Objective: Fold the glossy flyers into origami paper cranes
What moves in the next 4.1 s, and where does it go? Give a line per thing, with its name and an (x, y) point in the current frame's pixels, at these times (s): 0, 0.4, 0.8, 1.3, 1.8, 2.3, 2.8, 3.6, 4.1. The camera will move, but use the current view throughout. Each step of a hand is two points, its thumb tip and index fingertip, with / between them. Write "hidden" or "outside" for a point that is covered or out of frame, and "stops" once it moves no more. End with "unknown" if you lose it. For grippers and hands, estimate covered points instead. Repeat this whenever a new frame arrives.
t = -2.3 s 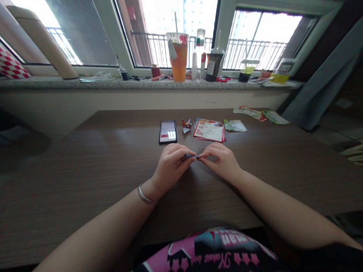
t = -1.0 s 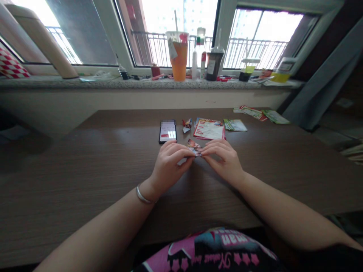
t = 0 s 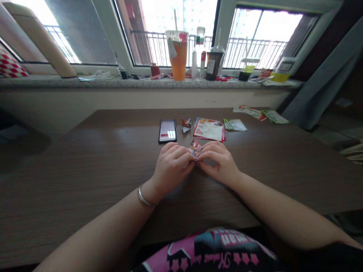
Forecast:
partly folded glossy flyer: (196, 150) (195, 151) (194, 150) (195, 151) (196, 150) (195, 148) (192, 152) (192, 155) (192, 157)
left hand: (194, 159)/(193, 162) (194, 160)/(193, 164) (191, 159)/(190, 163) (193, 161)/(192, 164) (191, 157)/(191, 156) (183, 148)/(184, 146) (182, 152)/(185, 150) (188, 157)/(192, 157) (188, 164)/(189, 164)
right hand: (200, 161)/(197, 162) (201, 160)/(199, 161) (206, 154)/(204, 155) (203, 156)/(201, 158) (206, 153)/(205, 156) (206, 153)/(206, 155) (204, 154)/(201, 151) (202, 161)/(201, 162) (203, 163)/(202, 166)

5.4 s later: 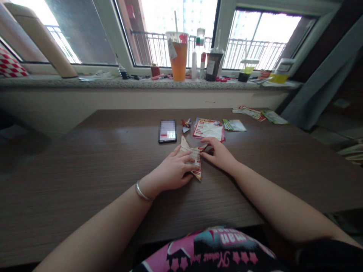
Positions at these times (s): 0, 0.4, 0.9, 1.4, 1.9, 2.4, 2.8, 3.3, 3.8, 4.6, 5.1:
partly folded glossy flyer: (192, 158) (193, 158) (193, 158) (195, 158) (195, 162) (194, 161) (191, 155) (189, 154) (190, 154) (195, 150) (193, 153)
left hand: (192, 176)/(202, 170) (192, 177)/(204, 169) (194, 175)/(203, 171) (192, 172)/(198, 163) (195, 179)/(197, 144) (196, 173)/(197, 145) (194, 162)/(194, 142) (193, 158)/(194, 150) (193, 157)/(193, 146) (193, 155)/(195, 153) (192, 155)/(193, 150)
right hand: (202, 153)/(200, 144) (200, 150)/(201, 145) (200, 151)/(202, 148) (201, 151)/(202, 148) (200, 155)/(199, 151) (200, 157)/(202, 150) (202, 156)/(200, 150) (200, 155)/(199, 153) (200, 154)/(199, 155) (202, 153)/(201, 154) (204, 153)/(203, 153)

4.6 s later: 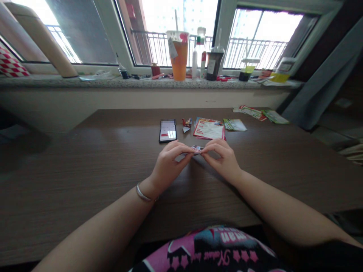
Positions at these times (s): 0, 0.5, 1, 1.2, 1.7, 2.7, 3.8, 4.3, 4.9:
partly folded glossy flyer: (196, 150) (194, 153) (195, 155) (194, 154) (195, 154) (195, 153) (199, 140) (195, 143) (193, 144)
left hand: (194, 155)/(196, 153) (193, 155)/(194, 150) (194, 155)/(195, 155) (192, 154)/(193, 154) (193, 156)/(193, 157) (192, 156)/(191, 159) (191, 153)/(178, 135) (189, 148)/(185, 140) (189, 148)/(188, 146)
right hand: (203, 153)/(202, 154) (205, 153)/(204, 153) (202, 154)/(201, 155) (203, 153)/(203, 153) (201, 157)/(198, 158) (208, 152)/(206, 153) (207, 143)/(210, 143) (200, 151)/(202, 145) (202, 147)/(204, 149)

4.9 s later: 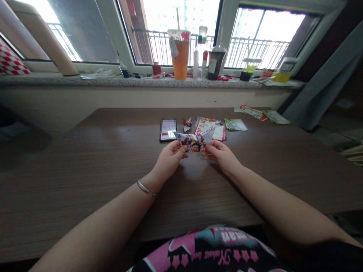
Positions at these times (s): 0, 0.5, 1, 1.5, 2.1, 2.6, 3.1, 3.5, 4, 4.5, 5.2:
partly folded glossy flyer: (195, 142) (196, 144) (196, 147) (196, 148) (196, 148) (196, 149) (197, 151) (197, 154) (196, 158) (196, 160) (197, 163)
left hand: (190, 146)/(189, 145) (190, 148)/(191, 148) (196, 153)/(194, 152) (197, 156)/(195, 153) (199, 158)/(196, 154) (198, 157)/(198, 156) (196, 154)/(193, 155) (196, 153)/(193, 152) (195, 155)/(195, 154) (195, 157)/(194, 158) (194, 162)/(197, 164)
right hand: (204, 146)/(205, 148) (202, 149)/(207, 151) (198, 153)/(202, 152) (196, 158)/(200, 153) (195, 160)/(198, 153) (197, 155)/(199, 154) (198, 155)/(200, 153) (198, 155)/(201, 153) (198, 157)/(202, 157) (198, 157)/(200, 156) (199, 164)/(198, 164)

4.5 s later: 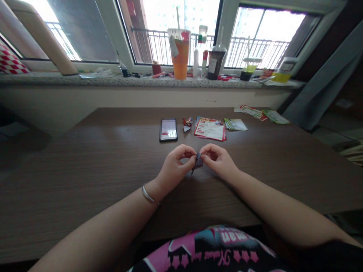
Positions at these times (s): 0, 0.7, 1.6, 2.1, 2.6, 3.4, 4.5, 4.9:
left hand: (196, 158)/(195, 158) (195, 163)/(198, 165) (198, 156)/(196, 155) (198, 158)/(197, 154) (196, 157)/(194, 151) (193, 161)/(195, 158) stops
right hand: (199, 157)/(201, 156) (200, 165)/(199, 164) (197, 155)/(201, 154) (197, 154)/(202, 152) (196, 158)/(201, 155) (197, 164)/(197, 155) (199, 163)/(198, 154) (199, 161)/(200, 153)

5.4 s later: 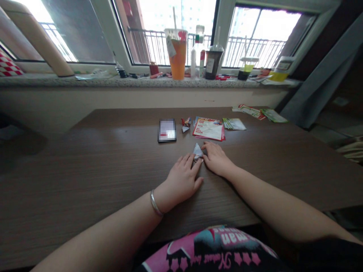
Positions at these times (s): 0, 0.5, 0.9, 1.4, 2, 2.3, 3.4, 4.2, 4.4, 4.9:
partly folded glossy flyer: (198, 154) (197, 152) (198, 155) (199, 153) (200, 153) (200, 153) (195, 160) stops
left hand: (202, 177)/(201, 160) (202, 179)/(202, 161) (201, 179)/(202, 162) (200, 179)/(202, 162) (200, 178)/(201, 157) (201, 178)/(199, 157) (190, 162)/(189, 163) (188, 160)/(191, 158) (188, 161)/(190, 160) (191, 162)/(193, 162)
right hand: (203, 155)/(201, 150) (202, 161)/(193, 157) (200, 157)/(194, 151) (201, 151)/(197, 143) (202, 154)/(200, 144) (205, 153)/(201, 145) (200, 164)/(199, 161) (201, 160)/(197, 157) (202, 161)/(199, 157) (199, 162)/(199, 162)

